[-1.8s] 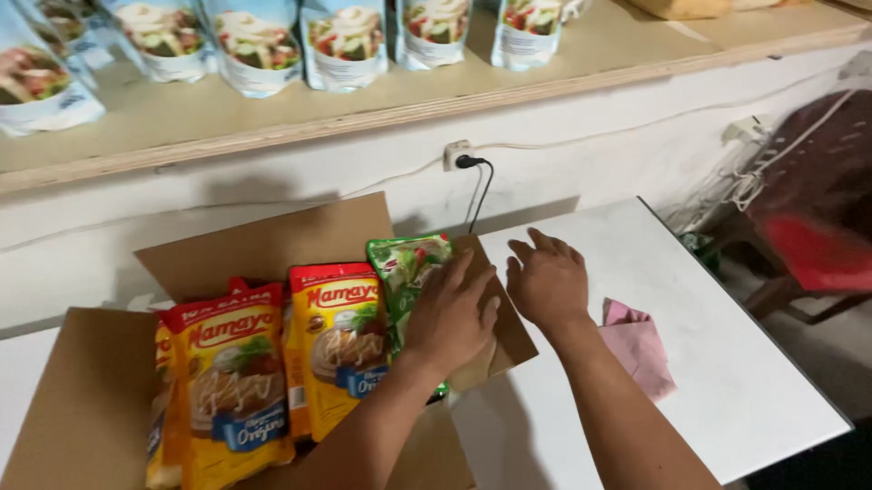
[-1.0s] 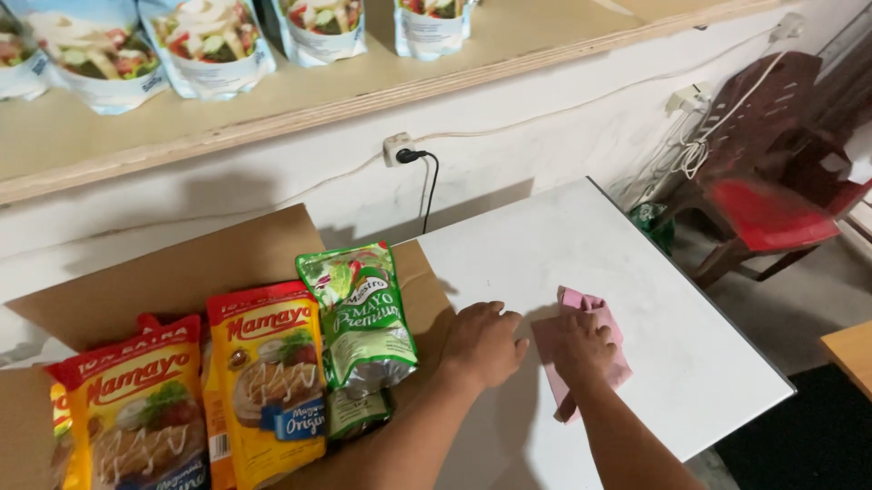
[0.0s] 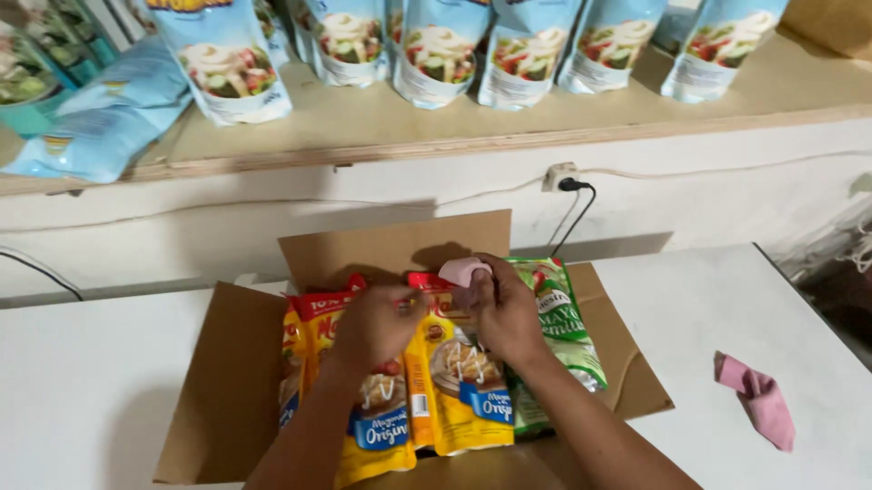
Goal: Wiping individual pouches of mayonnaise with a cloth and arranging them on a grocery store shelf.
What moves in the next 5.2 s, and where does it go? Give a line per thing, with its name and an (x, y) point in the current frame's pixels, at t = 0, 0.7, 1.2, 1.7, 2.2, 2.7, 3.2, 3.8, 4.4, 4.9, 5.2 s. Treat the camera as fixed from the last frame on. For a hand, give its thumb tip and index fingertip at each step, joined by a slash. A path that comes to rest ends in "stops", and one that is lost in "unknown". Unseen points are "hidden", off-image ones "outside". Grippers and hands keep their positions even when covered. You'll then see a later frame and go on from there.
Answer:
pale pink wiping cloth: (465, 271) (358, 310) (282, 300) (291, 318) (295, 306) (290, 263) (280, 290) (268, 322) (300, 288) (306, 295) (325, 276)
yellow Mamayo mayonnaise pouch: (365, 395) (364, 384) (352, 376) (367, 375) (368, 373) (358, 337) (366, 355) (368, 357) (371, 355) (377, 360) (365, 358)
left hand: (428, 300)/(418, 299) (313, 295)/(317, 296) (322, 280)/(350, 285) (337, 278)/(352, 293) (337, 275)/(364, 279) (333, 257)/(365, 259) (330, 270)/(362, 277) (328, 272)/(361, 274) (334, 275)/(364, 278) (360, 282)/(370, 299) (330, 270)/(362, 272)
right hand: (477, 272)/(478, 258) (385, 322)/(386, 303) (336, 303)/(338, 270) (328, 339)/(333, 303) (346, 311)/(348, 282) (357, 254)/(356, 227) (359, 270)/(360, 253) (339, 303)/(339, 284) (359, 312)/(360, 288) (377, 310)/(362, 289) (386, 308)/(367, 293)

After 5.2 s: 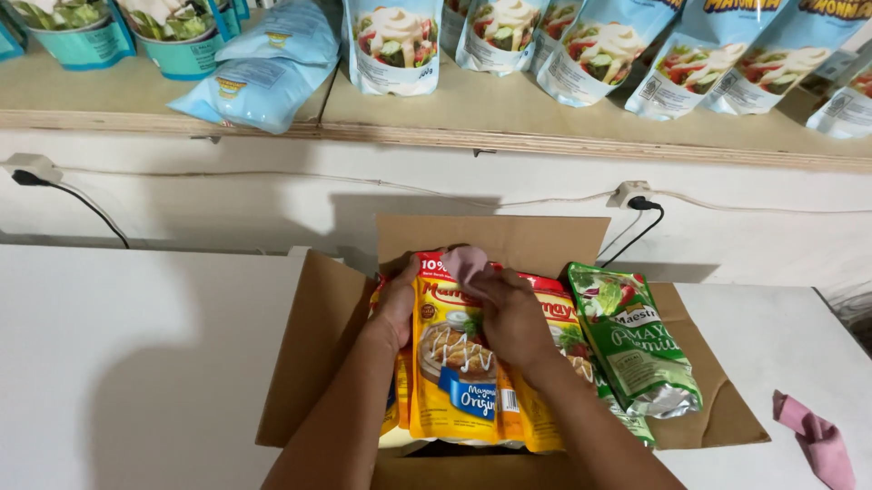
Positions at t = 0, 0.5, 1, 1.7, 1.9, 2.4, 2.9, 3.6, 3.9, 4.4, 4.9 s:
pale pink wiping cloth: (466, 264) hidden hidden (486, 243) (425, 259) (491, 234) (479, 249) (461, 272) (454, 282) (476, 298) (481, 307)
yellow Mamayo mayonnaise pouch: (455, 351) (458, 348) (462, 333) (455, 323) (447, 322) (455, 315) (434, 302) (432, 327) (437, 330) stops
left hand: (417, 257)/(444, 264) (445, 228)/(476, 240) (420, 256)/(451, 266) (429, 232)/(448, 251) (409, 226)/(421, 228) (411, 227)/(445, 237) (379, 211)/(417, 209) (394, 257)/(404, 264) (401, 254)/(426, 258) (406, 257)/(430, 262) (407, 259)/(430, 268)
right hand: (485, 304)/(467, 286) (459, 306)/(469, 289) (477, 284)/(467, 274) (485, 248)/(487, 211) (435, 304)/(417, 273) (505, 235)/(500, 207) (446, 375)/(438, 348) (459, 401)/(460, 377) (436, 317)/(434, 284) (436, 333)/(439, 288) (443, 337)/(450, 302)

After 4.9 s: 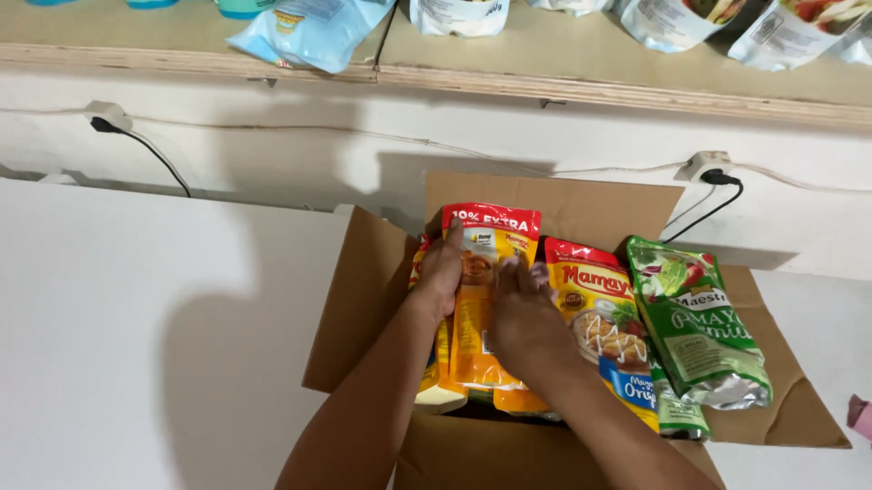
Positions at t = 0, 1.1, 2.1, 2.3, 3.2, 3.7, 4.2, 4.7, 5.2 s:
pale pink wiping cloth: (534, 275) hidden (592, 215) (569, 212) (539, 217) (571, 217) (578, 227) (656, 184) (709, 67)
yellow Mamayo mayonnaise pouch: (486, 297) (540, 299) (514, 287) (507, 284) (506, 292) (505, 288) (507, 303) (537, 259) outside
left hand: (455, 220)/(478, 231) (524, 214)/(494, 196) (485, 207)/(518, 214) (493, 209)/(514, 216) (475, 217)/(503, 228) (474, 217)/(505, 228) (464, 215)/(493, 236) (486, 148)/(514, 148) outside
right hand: (491, 303)/(501, 268) (565, 280)/(546, 271) (567, 217)/(584, 196) (546, 219)/(576, 190) (530, 213)/(540, 215) (549, 214)/(559, 223) (557, 225)/(550, 226) (627, 163)/(617, 171) (640, 66)/outside

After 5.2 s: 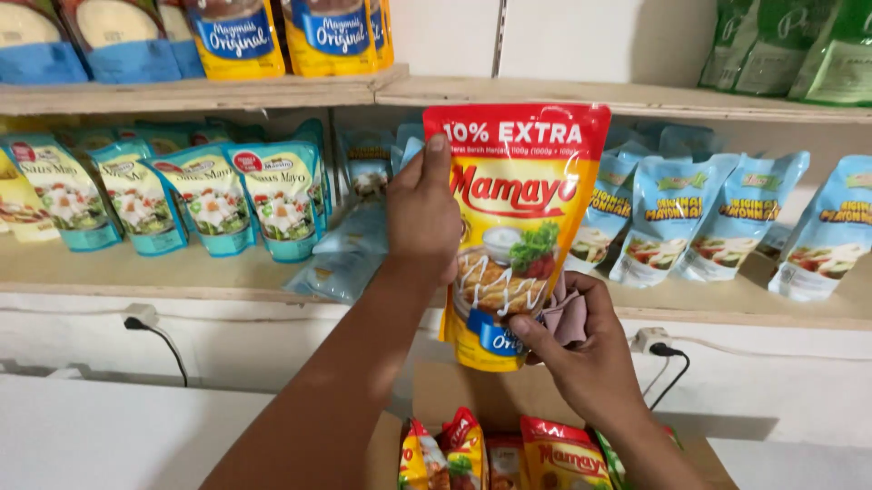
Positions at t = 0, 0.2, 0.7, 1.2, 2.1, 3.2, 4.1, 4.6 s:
pale pink wiping cloth: (563, 316) (573, 225) outside outside hidden (493, 57) stops
yellow Mamayo mayonnaise pouch: (511, 237) (523, 127) outside outside outside outside outside outside
left hand: (434, 140)/(466, 146) outside/(478, 9) outside outside (439, 78)/(417, 68) outside outside outside
right hand: (524, 317)/(548, 279) (525, 226)/(557, 192) outside (501, 7)/outside (442, 69)/(474, 36) (465, 76)/(497, 78) (472, 66)/(499, 71) (471, 65)/(502, 75)

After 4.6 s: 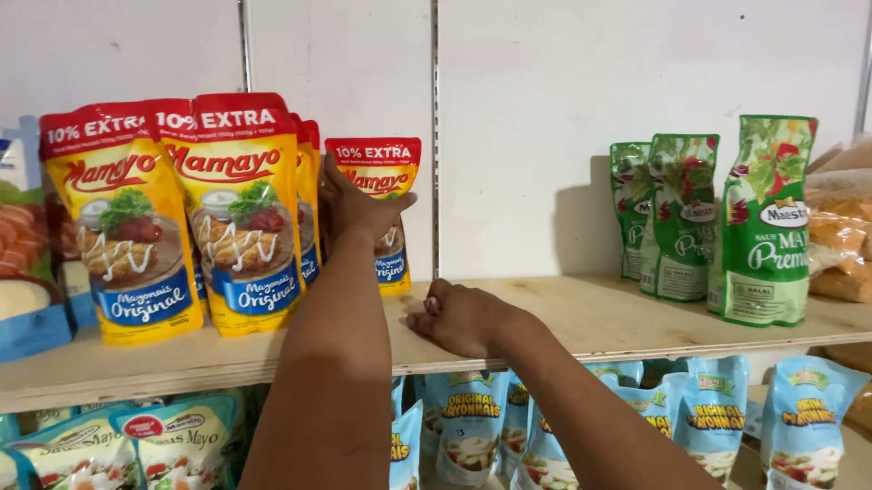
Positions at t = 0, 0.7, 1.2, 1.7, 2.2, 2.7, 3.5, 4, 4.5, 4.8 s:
left hand: (405, 202)/(320, 153) (406, 141)/(408, 134) (402, 141)/(410, 124) (390, 290)/(386, 281) (389, 270)/(384, 258) (386, 276)/(411, 259) (367, 302)/(382, 298) (390, 323)/(384, 328) (393, 321)/(392, 317) (399, 315)/(407, 307)
right hand: (406, 322)/(440, 319) (409, 320)/(444, 321) (408, 319)/(438, 315) (408, 322)/(439, 315) (409, 322)/(441, 319) (408, 322)/(443, 321) (410, 322)/(444, 318) (497, 309)/(505, 314) (407, 333)/(396, 317) (434, 327)/(412, 307)

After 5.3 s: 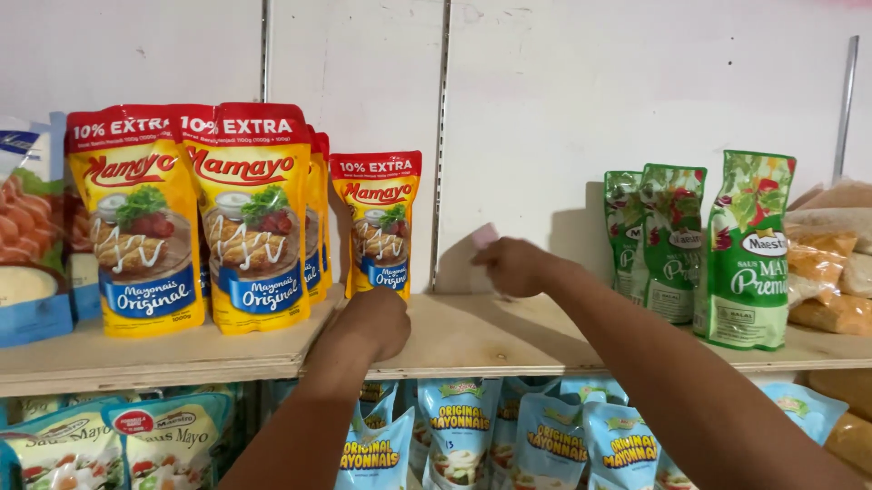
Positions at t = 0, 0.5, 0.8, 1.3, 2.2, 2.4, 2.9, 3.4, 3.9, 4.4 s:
pale pink wiping cloth: (486, 242) (517, 279) (538, 305) (465, 438) outside outside outside outside outside outside
left hand: (395, 321)/(391, 327) (401, 317)/(387, 322) (402, 318)/(387, 321) (443, 302)/(417, 304) outside outside outside outside outside outside
right hand: (495, 277)/(477, 268) (571, 316)/(578, 310) (537, 303)/(568, 320) (470, 481)/(468, 457) outside outside outside outside outside outside

